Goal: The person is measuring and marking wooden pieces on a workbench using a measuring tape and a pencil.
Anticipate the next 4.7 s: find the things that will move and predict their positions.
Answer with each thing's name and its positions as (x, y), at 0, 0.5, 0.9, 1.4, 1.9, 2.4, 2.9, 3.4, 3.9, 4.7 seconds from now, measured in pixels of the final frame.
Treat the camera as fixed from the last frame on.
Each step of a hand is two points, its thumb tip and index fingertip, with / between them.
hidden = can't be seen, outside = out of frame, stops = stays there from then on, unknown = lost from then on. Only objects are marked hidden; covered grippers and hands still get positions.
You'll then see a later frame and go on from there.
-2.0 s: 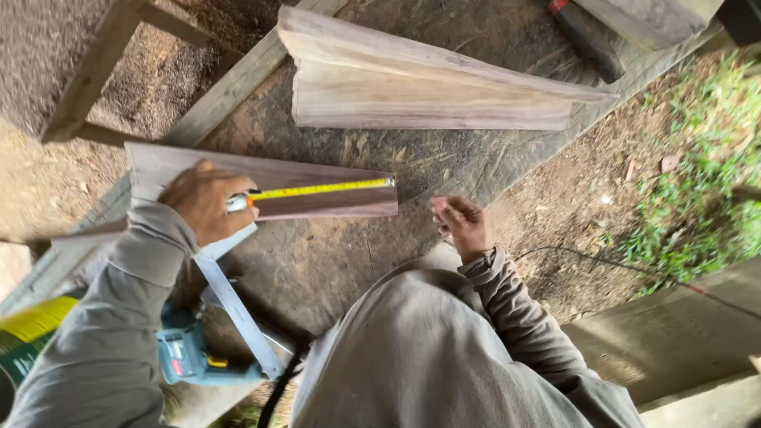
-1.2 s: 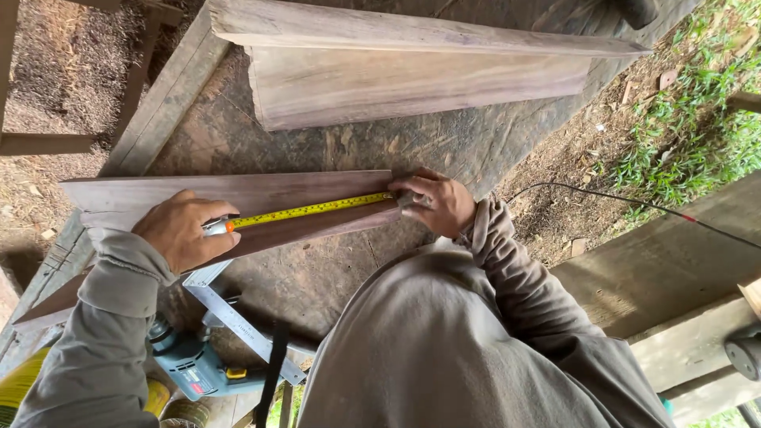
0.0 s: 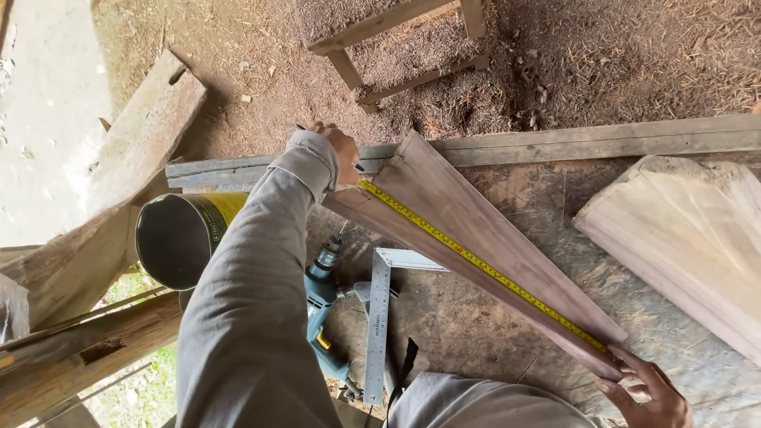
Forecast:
tape measure with yellow blade: (354, 176) (355, 172) (354, 113) (425, 142) (516, 127) (568, 142) (584, 152) (624, 173) stops
white pen with black tip: (331, 147) (330, 146) hidden hidden hidden hidden hidden (605, 203) (623, 217) (621, 213)
dark purplish tapered wooden corner piece: (464, 244) (462, 240) (471, 204) (492, 260) stops
left hand: (351, 177)/(352, 161) (352, 177)/(353, 160) (351, 191)/(360, 179) (426, 146)/(437, 144) (530, 151)/(522, 123) (590, 177)/(577, 139) (600, 186)/(593, 142) (631, 197)/(616, 201) (630, 219)/(645, 215) (631, 217)/(643, 212)
right hand: (601, 383)/(617, 348) (603, 378)/(619, 346) (619, 360)/(626, 336) (748, 390)/outside (630, 312)/(669, 295) (528, 237)/(554, 211) (516, 216)/(557, 176) (513, 215)/(553, 169) (583, 199)/(599, 185) (595, 198)/(591, 172)

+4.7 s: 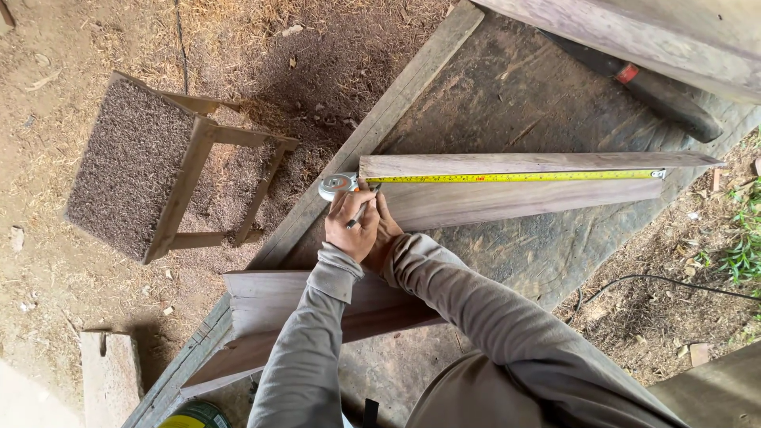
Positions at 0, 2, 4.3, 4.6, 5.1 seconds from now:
white pen with black tip: (361, 207) (424, 305) hidden hidden (356, 119)
metal try square: (300, 388) (300, 388) (272, 355) (334, 240) (398, 133)
pale streaked tapered wooden corner piece: (511, 185) (511, 185) (527, 144) (514, 131) (530, 109)
left hand: (372, 202)/(369, 195) (426, 330)/(423, 316) outside (257, 271)/(249, 275) (381, 172)/(357, 145)
right hand: (373, 197)/(351, 188) (453, 340)/(439, 313) (490, 118)/(480, 81) (450, 96)/(440, 67) (438, 145)/(431, 125)

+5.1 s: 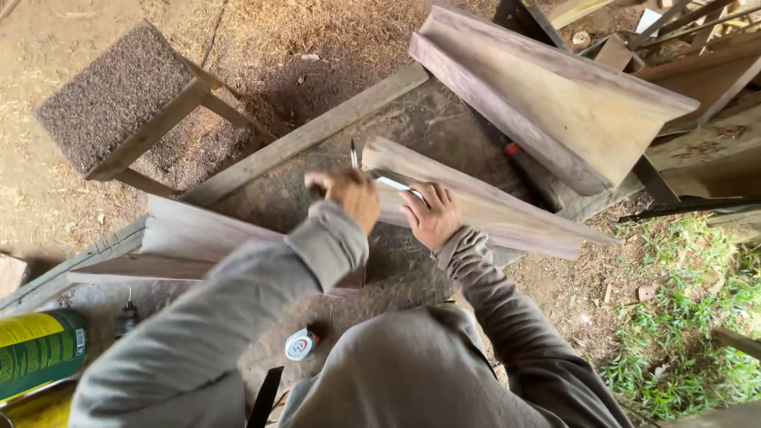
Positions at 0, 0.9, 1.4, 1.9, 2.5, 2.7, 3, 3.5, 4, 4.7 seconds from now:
white pen with black tip: (354, 158) (282, 255) (252, 273) (345, 206) (359, 197) (349, 207) (333, 221) (326, 212) (326, 130) (371, 89)
metal try square: (383, 180) (358, 233) (361, 223) (367, 213) (367, 219) (369, 214) (364, 224) (359, 220) (391, 136) (410, 126)
dark purplish tapered wooden corner piece: (208, 244) (180, 247) (160, 260) stops
pale streaked tapered wooden corner piece: (476, 204) (435, 200) stops
left hand: (356, 205)/(346, 177) (311, 281)/(285, 276) (274, 289)/(261, 286) (351, 204)/(350, 196) (359, 195)/(360, 190) (353, 214)/(353, 211) (346, 239)/(342, 241) (345, 238)/(341, 230) (357, 159)/(358, 148) (385, 137)/(380, 121)
right hand: (405, 203)/(406, 187) (405, 199)/(396, 190) (405, 198)/(395, 187) (406, 200)/(397, 190) (404, 200)/(397, 191) (405, 200)/(397, 191) (404, 201)/(398, 192) (398, 192)/(400, 170) (401, 176)/(410, 139) (405, 182)/(408, 136)

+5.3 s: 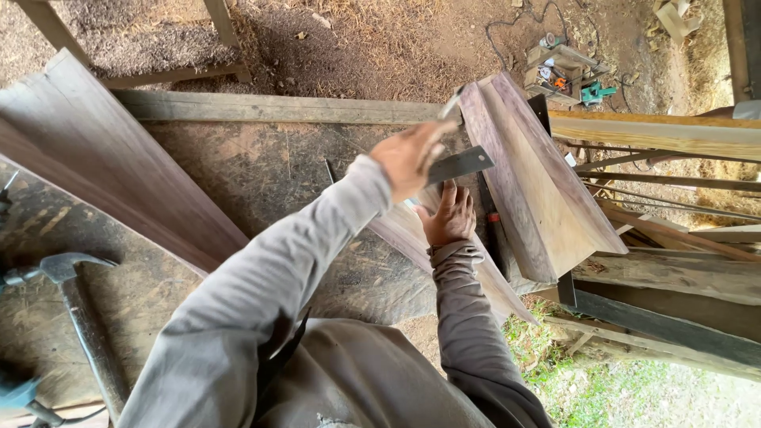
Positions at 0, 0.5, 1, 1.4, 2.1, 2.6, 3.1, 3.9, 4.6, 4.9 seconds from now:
white pen with black tip: (448, 108) (373, 188) (384, 186) (366, 194) (412, 167) (388, 160) (275, 246) outside outside outside
metal try square: (445, 169) (432, 174) (434, 175) (434, 174) (440, 176) (410, 181) (135, 338) outside outside outside
pale streaked tapered wooden corner piece: (449, 243) (449, 243) (449, 243) (449, 243) (449, 243) (449, 243) (432, 233) (386, 192) (243, 165) (257, 181)
left hand: (428, 151)/(446, 123) (370, 201)/(368, 198) (382, 193)/(388, 191) (369, 195)/(370, 197) (400, 182)/(408, 179) (406, 171)/(407, 168) outside outside outside outside
right hand: (417, 211)/(450, 178) (414, 210)/(450, 176) (415, 211)/(447, 180) (415, 210)/(449, 179) (416, 211)/(451, 179) (415, 221)/(452, 179) (454, 251)/(481, 248) (420, 206)/(441, 209) (303, 170)/(332, 155) (359, 252)/(387, 234)

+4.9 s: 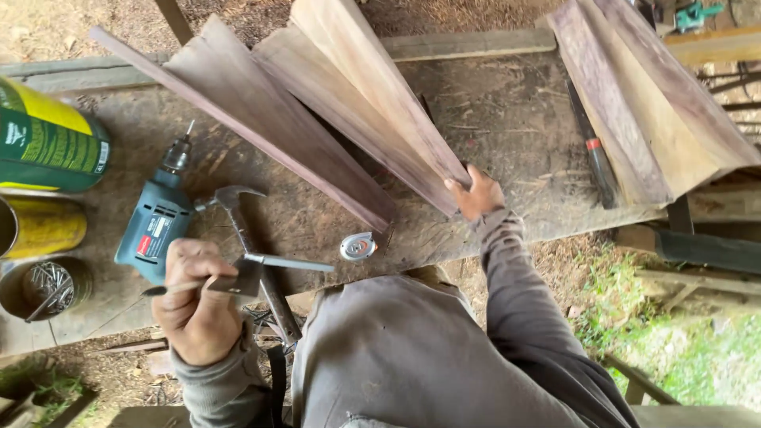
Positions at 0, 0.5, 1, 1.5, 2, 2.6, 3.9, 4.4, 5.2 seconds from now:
white pen with black tip: (176, 287) (268, 253) (353, 222) (427, 195) (448, 197) (431, 198) (433, 203) (453, 220) (483, 245)
metal try square: (244, 271) (380, 251) (380, 239) (469, 207) (484, 205) (470, 204) (469, 231) (466, 249) (461, 274)
tan tapered wooden corner piece: (678, 83) (678, 83) (678, 83) (678, 83) (678, 83) (627, 104) (503, 149) (497, 190) (486, 192)
left hand: (231, 272)/(232, 276) (349, 264)/(356, 255) (347, 252)/(337, 251) (457, 206)/(440, 211) (475, 208)/(465, 208) (455, 208)/(450, 206) (450, 223)/(453, 226) unknown
right hand: (449, 181)/(474, 165) (473, 203)/(480, 186) (594, 151)/(626, 134) (581, 138)/(605, 120) (599, 128)/(608, 126) (634, 108)/(655, 95) (562, 160)/(571, 159) (548, 198)/(565, 184) (445, 289)/(439, 275)

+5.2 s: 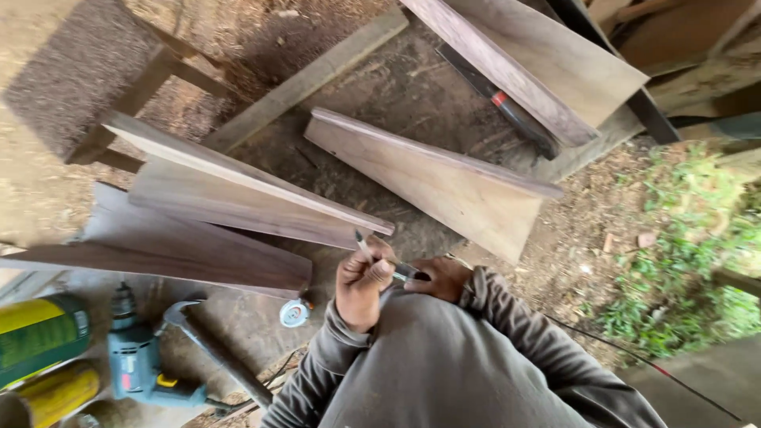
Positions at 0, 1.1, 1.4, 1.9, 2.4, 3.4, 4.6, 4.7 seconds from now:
tape measure with yellow blade: (294, 313) (294, 313) (294, 313) (294, 313) (298, 294) (336, 279) (521, 233) (521, 229)
white pen with black tip: (366, 251) (347, 220) (344, 211) (346, 265) (310, 300) hidden (323, 164) (334, 159)
metal try square: (402, 271) (650, 315) (647, 297) (525, 219) (362, 210) (391, 235) stops
pale streaked tapered wooden corner piece: (238, 190) (250, 197) (253, 181) (218, 187) stops
left hand: (388, 263)/(392, 262) (336, 218)/(348, 212) (331, 213)/(342, 205) (348, 258)/(346, 252) (315, 296)/(289, 282) (368, 289)/(351, 268) (339, 164)/(340, 170) (354, 161)/(353, 165)
right hand: (408, 286)/(410, 272) (542, 261)/(541, 272) (543, 259)/(541, 265) (453, 261)/(458, 253) (419, 241)/(418, 236) (396, 297)/(368, 250) (555, 221)/(552, 222) (557, 216)/(553, 220)

